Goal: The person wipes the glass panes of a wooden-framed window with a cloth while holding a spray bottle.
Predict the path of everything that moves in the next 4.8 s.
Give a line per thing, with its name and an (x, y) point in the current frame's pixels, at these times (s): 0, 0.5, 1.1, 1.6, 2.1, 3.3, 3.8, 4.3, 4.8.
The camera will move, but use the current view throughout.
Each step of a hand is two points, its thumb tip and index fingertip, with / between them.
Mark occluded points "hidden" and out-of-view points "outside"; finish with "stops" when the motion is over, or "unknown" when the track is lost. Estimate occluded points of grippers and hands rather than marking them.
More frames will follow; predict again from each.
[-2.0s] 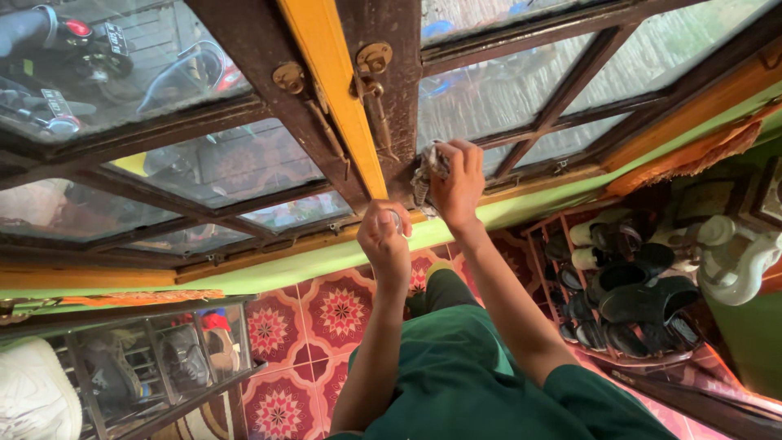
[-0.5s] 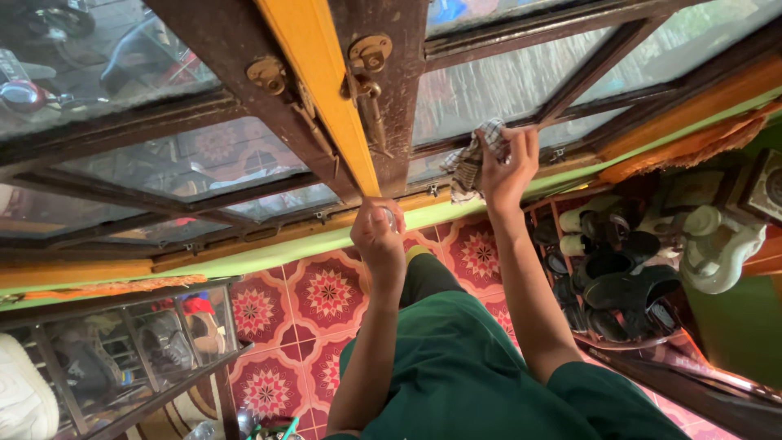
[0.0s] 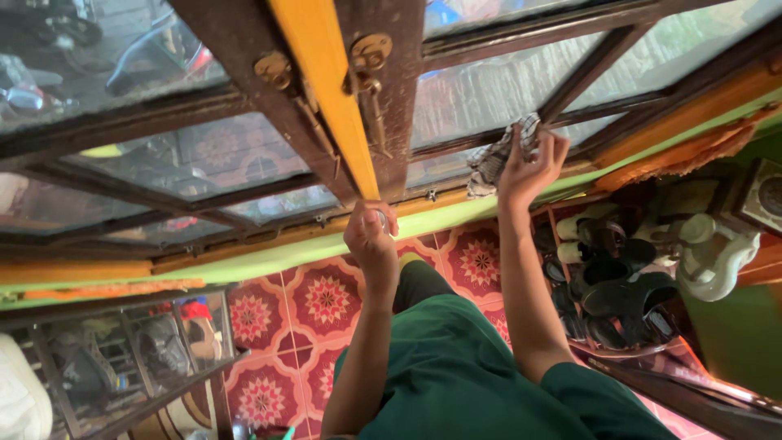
white checkered cloth: (501, 155) (502, 153) (500, 158) (497, 161) (492, 175) (369, 199) (347, 163) (382, 155) (439, 144)
small clear spray bottle: (379, 220) (411, 208) (439, 212) (439, 212) (436, 211) (327, 244) (313, 233) (327, 237) (357, 230)
left hand: (367, 210)/(387, 218) (402, 195)/(418, 206) (429, 200)/(444, 210) (428, 199)/(446, 210) (424, 198)/(441, 210) (311, 233)/(337, 241) (294, 226)/(326, 228) (311, 228)/(340, 233) (339, 222)/(367, 225)
right hand: (516, 127)/(531, 135) (526, 124)/(545, 119) (522, 128)/(541, 121) (510, 139)/(525, 132) (513, 146)/(520, 143) (381, 187)/(379, 172) (368, 136)/(357, 110) (412, 116)/(410, 97) (471, 113)/(473, 84)

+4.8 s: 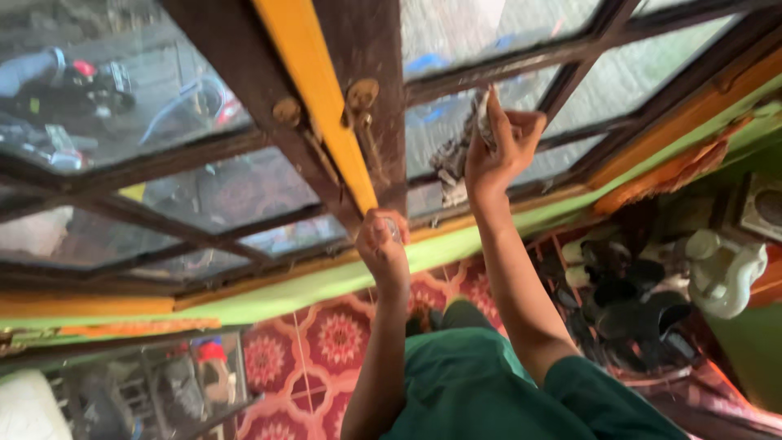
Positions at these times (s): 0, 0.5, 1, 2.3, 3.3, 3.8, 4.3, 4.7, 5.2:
white checkered cloth: (462, 147) (516, 133) (503, 163) (486, 140) (462, 151) (442, 187) (451, 163) (448, 173) (453, 159)
small clear spray bottle: (391, 230) (431, 205) (429, 228) (419, 240) (406, 241) (397, 247) (400, 245) (400, 229) (407, 222)
left hand: (376, 221)/(398, 226) (421, 196)/(438, 203) (415, 215)/(436, 227) (402, 226)/(424, 236) (388, 228)/(412, 238) (379, 234)/(403, 244) (384, 233)/(406, 244) (387, 220)/(407, 226) (394, 212)/(412, 219)
right hand: (489, 119)/(492, 90) (544, 103)/(564, 73) (515, 138)/(533, 123) (508, 112)/(520, 88) (484, 137)/(489, 101) (456, 171)/(466, 155) (469, 146)/(474, 117) (467, 158)/(467, 136) (477, 144)/(481, 111)

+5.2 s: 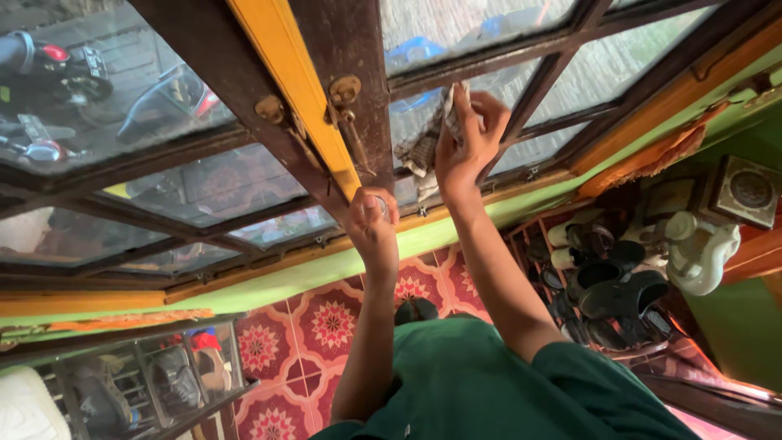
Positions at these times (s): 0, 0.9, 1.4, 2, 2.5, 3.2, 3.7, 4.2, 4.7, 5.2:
white checkered cloth: (430, 142) (422, 149) (430, 151) (433, 171) (467, 184) (646, 118) (697, 69) (665, 69) (591, 87) (623, 72)
small clear spray bottle: (381, 208) (386, 218) (381, 229) (377, 226) (404, 215) (551, 133) (626, 92) (597, 109) (545, 137) (513, 159)
left hand: (367, 197)/(388, 205) (371, 206)/(392, 216) (362, 215)/(385, 225) (359, 213)/(382, 225) (395, 201)/(409, 212) (580, 109)/(571, 130) (659, 70)/(643, 94) (618, 84)/(617, 109) (561, 113)/(563, 129) (517, 135)/(534, 153)
right hand: (455, 127)/(458, 91) (437, 146)/(447, 110) (438, 149)/(442, 122) (450, 165)/(467, 148) (483, 163)/(496, 161) (699, 105)/(729, 100) (748, 42)/(771, 32) (699, 30)/(715, 23) (604, 57)/(616, 51) (645, 38)/(654, 28)

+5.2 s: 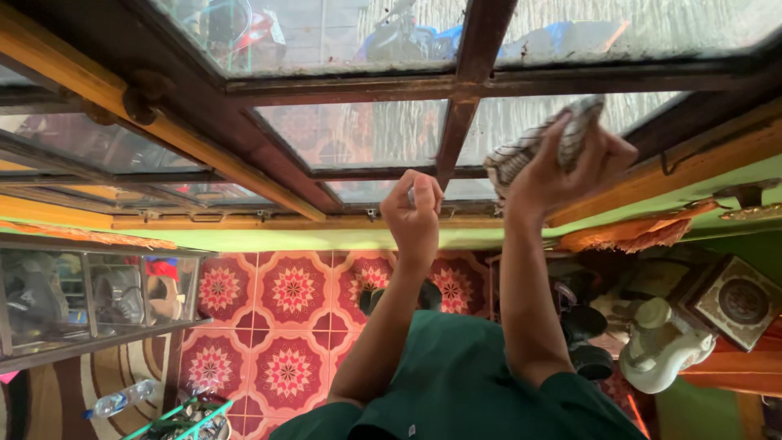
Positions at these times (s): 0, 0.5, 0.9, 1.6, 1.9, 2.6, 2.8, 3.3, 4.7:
white checkered cloth: (542, 144) (472, 148) (524, 155) (617, 153) (618, 149) (490, 154) (503, 152) (587, 154) (534, 145)
small clear spray bottle: (413, 196) (397, 202) (447, 197) (476, 187) (464, 194) (412, 198) (417, 194) (451, 187) (427, 180)
left hand: (421, 174)/(436, 196) (394, 181)/(413, 202) (452, 178)/(468, 200) (489, 167)/(498, 195) (475, 172)/(486, 199) (410, 178)/(431, 198) (412, 174)/(434, 194) (450, 166)/(468, 189) (422, 161)/(442, 181)
right hand: (566, 118)/(581, 111) (485, 125)/(502, 111) (542, 131)/(557, 111) (682, 115)/(707, 107) (670, 123)/(702, 115) (502, 147)/(506, 127) (512, 140)/(510, 126) (608, 134)/(623, 127) (504, 135)/(510, 125)

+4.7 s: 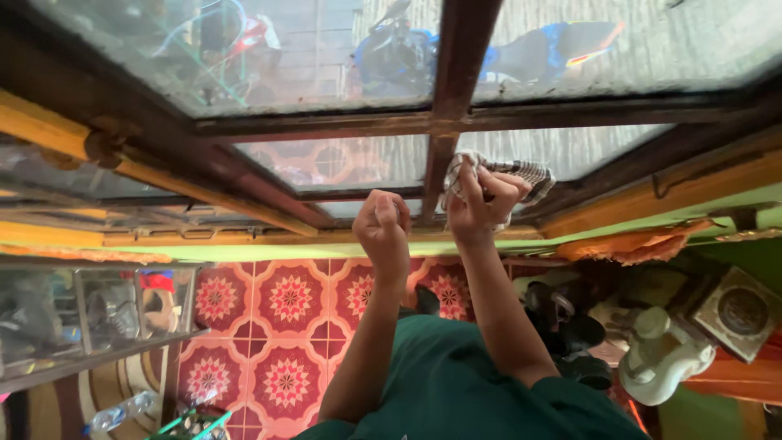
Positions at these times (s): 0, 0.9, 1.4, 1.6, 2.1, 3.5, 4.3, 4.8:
white checkered cloth: (491, 178) (513, 187) (413, 200) (449, 207) (477, 201) (442, 213) (359, 208) (465, 204)
small clear spray bottle: (386, 213) (384, 228) (341, 230) (336, 234) (326, 240) (286, 240) (270, 253) (300, 246)
left hand: (380, 194)/(402, 214) (386, 211)/(402, 233) (339, 209)/(359, 234) (335, 214)/(353, 241) (317, 220)/(334, 244) (276, 220)/(294, 244) (258, 233)/(280, 255) (287, 227)/(308, 246)
right hand: (462, 168)/(466, 159) (546, 172)/(567, 171) (426, 191)/(433, 175) (468, 173)/(473, 172) (522, 179)/(530, 180) (488, 196)/(495, 197) (380, 194)/(383, 185) (504, 183)/(515, 188)

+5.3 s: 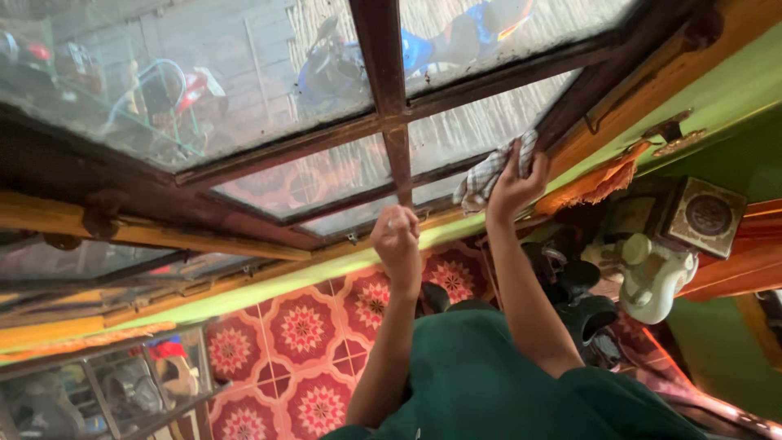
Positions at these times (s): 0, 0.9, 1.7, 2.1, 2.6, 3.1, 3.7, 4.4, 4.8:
white checkered cloth: (491, 174) (470, 218) (474, 232) (522, 174) (549, 152) (558, 120) (488, 147) (497, 153) (468, 133)
small clear spray bottle: (398, 224) (387, 257) (388, 248) (449, 194) (495, 155) (490, 179) (446, 200) (427, 203) (430, 200)
left hand: (396, 208)/(412, 226) (382, 239)/(404, 253) (405, 230)/(411, 249) (478, 175)/(478, 191) (521, 123)/(519, 167) (512, 154)/(516, 196) (444, 170)/(466, 207) (409, 179)/(446, 206) (409, 178)/(446, 201)
right hand: (519, 143)/(524, 147) (483, 189)/(488, 188) (491, 195)/(506, 194) (540, 136)/(559, 130) (555, 112)/(576, 99) (573, 72)/(606, 59) (481, 122)/(494, 101) (500, 87)/(533, 76) (459, 104)/(487, 78)

